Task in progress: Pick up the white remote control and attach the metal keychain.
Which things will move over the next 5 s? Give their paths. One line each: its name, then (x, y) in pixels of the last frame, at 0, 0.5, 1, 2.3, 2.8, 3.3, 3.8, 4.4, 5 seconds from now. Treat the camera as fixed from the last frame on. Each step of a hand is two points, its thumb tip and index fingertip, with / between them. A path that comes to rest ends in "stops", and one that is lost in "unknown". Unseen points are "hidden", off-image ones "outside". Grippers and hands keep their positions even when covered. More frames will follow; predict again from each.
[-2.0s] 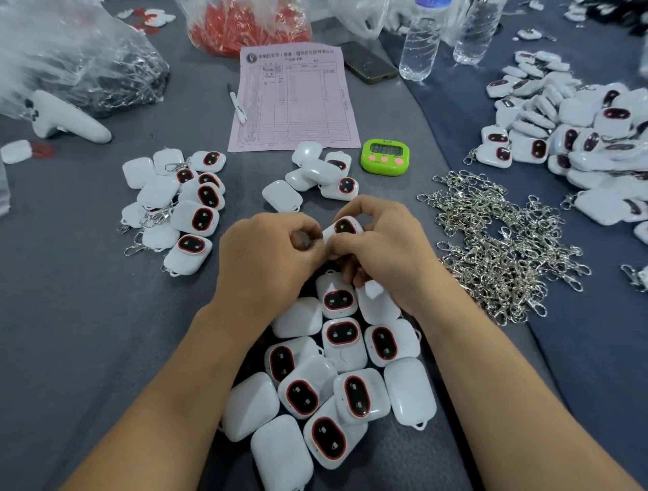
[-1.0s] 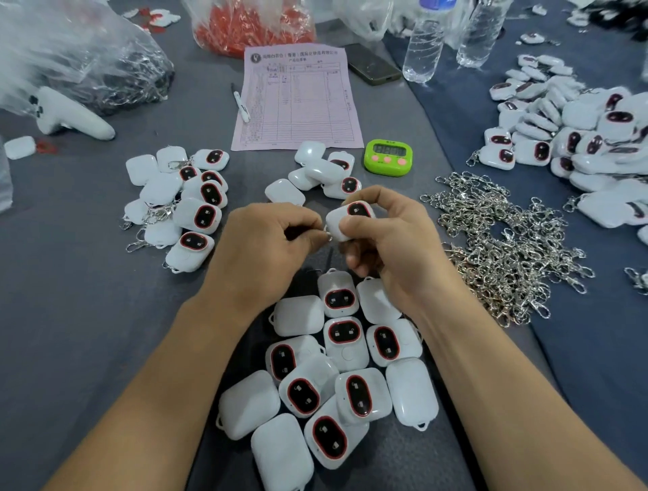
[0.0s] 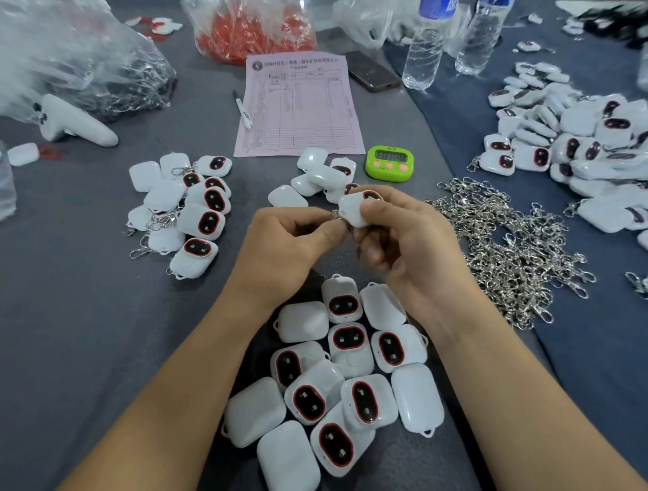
white remote with red-rimmed buttons: (360, 207) (358, 211) (356, 213) (221, 200) (216, 206) (215, 213) stops
metal keychain clasp: (335, 215) (329, 235) (342, 234) (186, 196) hidden hidden hidden hidden hidden
white remote with red-rimmed buttons: (343, 191) (343, 191) (343, 191) (344, 194) (357, 221) (441, 204) (406, 241) (382, 231) (386, 220)
left hand: (343, 222)/(354, 224) (332, 238)/(326, 250) (339, 226)/(349, 236) (186, 195)/(194, 189) (223, 214)/(219, 195) (321, 236)/(323, 207) (315, 236)/(322, 216) (350, 238)/(351, 227) (328, 228)/(329, 222)
right hand: (359, 210)/(346, 201) (350, 218)/(348, 199) (359, 211)/(349, 199) (357, 228)/(350, 189) (354, 227)/(356, 214) (443, 210)/(432, 202) (382, 257)/(389, 252) (349, 214)/(358, 214) (350, 226)/(357, 230)

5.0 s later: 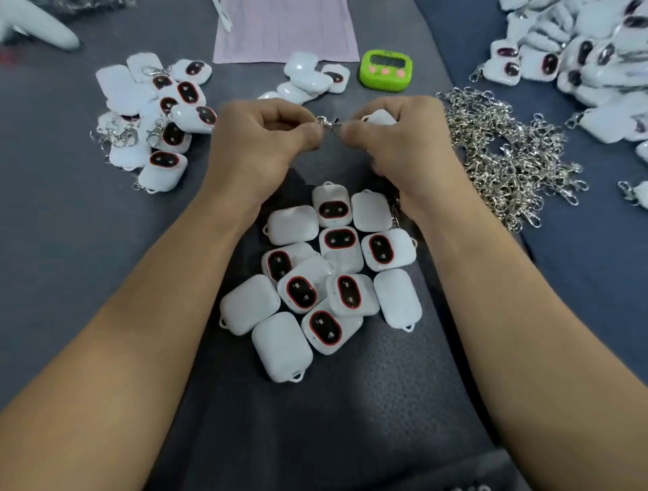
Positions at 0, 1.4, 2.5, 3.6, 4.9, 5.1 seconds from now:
white remote with red-rimmed buttons: (380, 121) (360, 133) (341, 134) (340, 148) (338, 123) (348, 118)
metal keychain clasp: (329, 125) (322, 151) (310, 152) (311, 157) (306, 129) (326, 142)
left hand: (318, 130)/(319, 121) (317, 157)/(323, 146) (322, 160)/(328, 153) (313, 154)/(312, 154) (319, 137)/(320, 126) (324, 125)/(334, 122)
right hand: (341, 129)/(349, 132) (332, 143)/(327, 141) (346, 139)/(343, 116) (337, 147)/(337, 133) (339, 130)/(337, 111) (348, 122)/(344, 105)

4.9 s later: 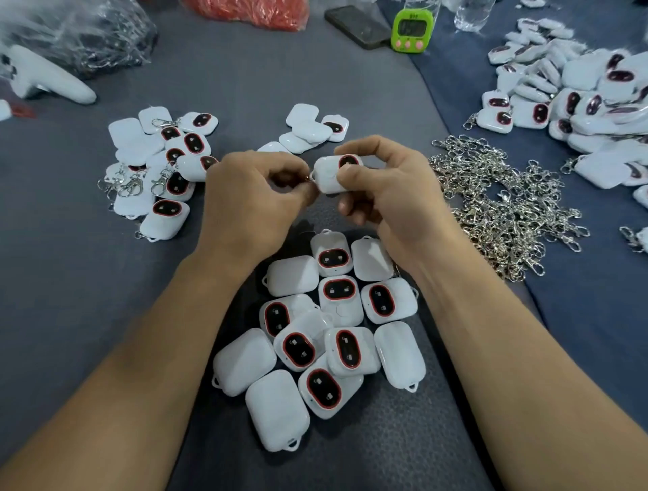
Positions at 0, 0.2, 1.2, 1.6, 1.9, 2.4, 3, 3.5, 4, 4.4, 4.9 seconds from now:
white remote with red-rimmed buttons: (337, 173) (346, 169) (336, 176) (341, 170) (345, 175) (335, 166) (342, 169) (342, 168) (341, 169) (332, 186) (322, 203)
metal keychain clasp: (306, 179) (325, 192) (310, 194) (314, 194) (312, 192) (310, 171) (314, 166) (307, 181) (308, 174) stops
left hand: (318, 187)/(319, 177) (323, 175)/(333, 174) (309, 193)/(302, 212) (319, 164)/(324, 188) (313, 190)/(308, 207) (311, 164)/(320, 173) (310, 174)/(319, 161) (309, 182)/(320, 152) (310, 172)/(318, 167) (304, 154)/(321, 174) (292, 152)/(282, 200)
right hand: (338, 180)/(335, 162) (347, 172)/(342, 157) (337, 176)/(330, 162) (344, 170)/(331, 151) (348, 176)/(337, 150) (336, 162)/(328, 146) (347, 164)/(337, 149) (349, 155)/(344, 153) (350, 154)/(350, 148) (318, 178)/(309, 157) (321, 172)/(314, 175)

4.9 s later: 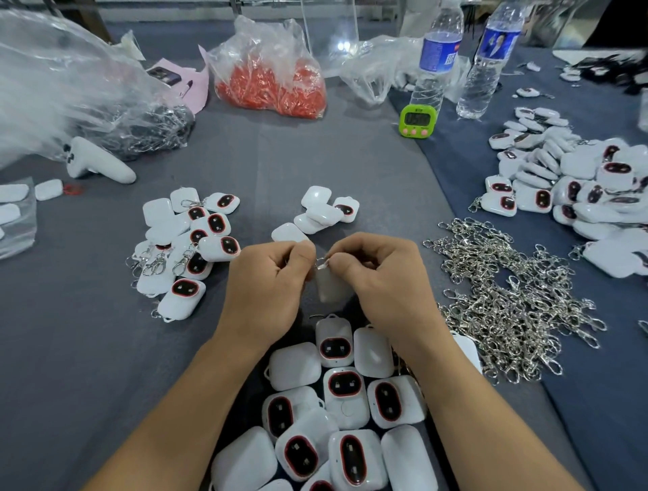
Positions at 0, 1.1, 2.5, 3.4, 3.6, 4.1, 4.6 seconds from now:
white remote with red-rimmed buttons: (332, 283) (322, 291) (213, 255) (184, 294) stops
metal keychain clasp: (319, 263) (317, 271) (217, 275) hidden hidden hidden hidden
bunch of white remotes: (326, 433) (326, 433) (326, 433) (324, 294) (324, 262) (337, 276) (336, 279)
white remote with red-rimmed buttons: hidden hidden hidden hidden hidden (441, 223) (419, 255)
left hand: (306, 242)/(294, 285) (309, 251)/(295, 287) (169, 227)/(168, 190) (314, 309)/(301, 266) (315, 269)/(301, 238) (324, 233)/(312, 198) (336, 211)/(338, 195)
right hand: (332, 260)/(325, 264) (325, 268)/(316, 263) (333, 265)/(323, 254) (333, 313)/(344, 272) (331, 270)/(338, 269) (428, 222)/(437, 221) (420, 259)/(420, 259)

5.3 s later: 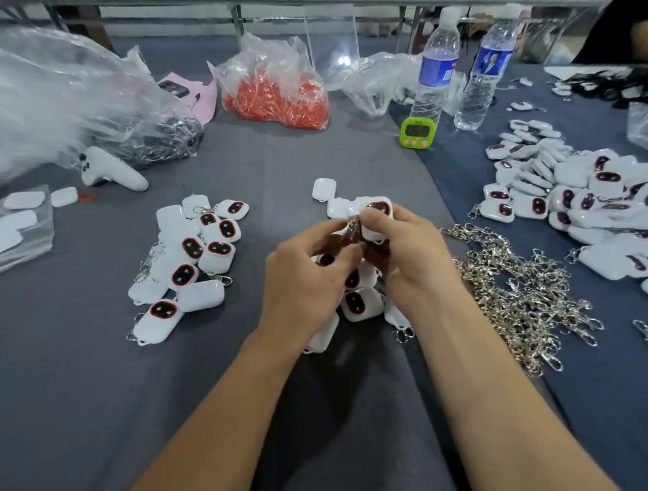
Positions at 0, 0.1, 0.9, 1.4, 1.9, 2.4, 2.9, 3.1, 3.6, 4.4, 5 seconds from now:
white remote with red-rimmed buttons: (376, 219) (366, 225) (374, 246) (391, 238) (388, 241) (385, 243) (392, 240) (389, 241) (384, 244) (388, 241) (374, 239)
metal keychain clasp: (351, 229) (341, 230) (339, 246) (343, 248) (351, 249) (350, 250) (355, 249) (353, 255) (350, 257) (316, 252) (341, 266)
left hand: (353, 244)/(354, 222) (341, 244)/(347, 222) (326, 237)/(338, 229) (325, 243)/(336, 237) (346, 243)/(354, 239) (350, 255)/(353, 248) (352, 248)/(356, 244) (349, 257)/(355, 248) (343, 267)/(354, 262) (323, 249)/(324, 252) (352, 271)/(354, 270)
right hand: (359, 220)/(356, 214) (349, 225)/(346, 217) (353, 255)/(362, 245) (355, 248)/(377, 238) (357, 248)/(371, 242) (358, 249)/(367, 242) (362, 248)/(370, 239) (360, 248)/(368, 237) (356, 254)/(363, 241) (361, 247)/(376, 234) (365, 244)/(363, 226)

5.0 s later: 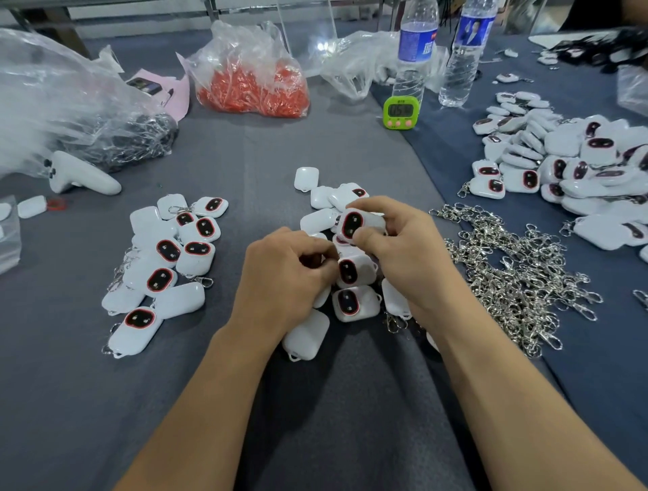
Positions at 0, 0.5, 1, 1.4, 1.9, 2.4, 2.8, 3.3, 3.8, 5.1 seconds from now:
white remote with red-rimmed buttons: (359, 226) (358, 236) (358, 247) (363, 248) (363, 251) (367, 236) (355, 232) (355, 225) (354, 223) (341, 232)
metal keychain clasp: (326, 257) (331, 265) (340, 270) (344, 271) (343, 271) (344, 255) (330, 242) (330, 242) (328, 234) (319, 249)
left hand: (338, 262)/(340, 260) (343, 271)/(349, 267) (340, 274)/(347, 270) (343, 278)/(347, 276) (344, 276)/(347, 272) (339, 242)/(343, 234) (331, 245)/(336, 241) (328, 242)/(327, 251) (329, 232)/(334, 242) (315, 252)/(308, 271)
right hand: (350, 232)/(346, 213) (353, 235)/(357, 216) (352, 246)/(355, 232) (359, 251)/(361, 230) (359, 251)/(367, 235) (364, 235)/(378, 226) (356, 228)/(370, 222) (353, 225)/(366, 211) (356, 219)/(369, 209) (340, 230)/(356, 219)

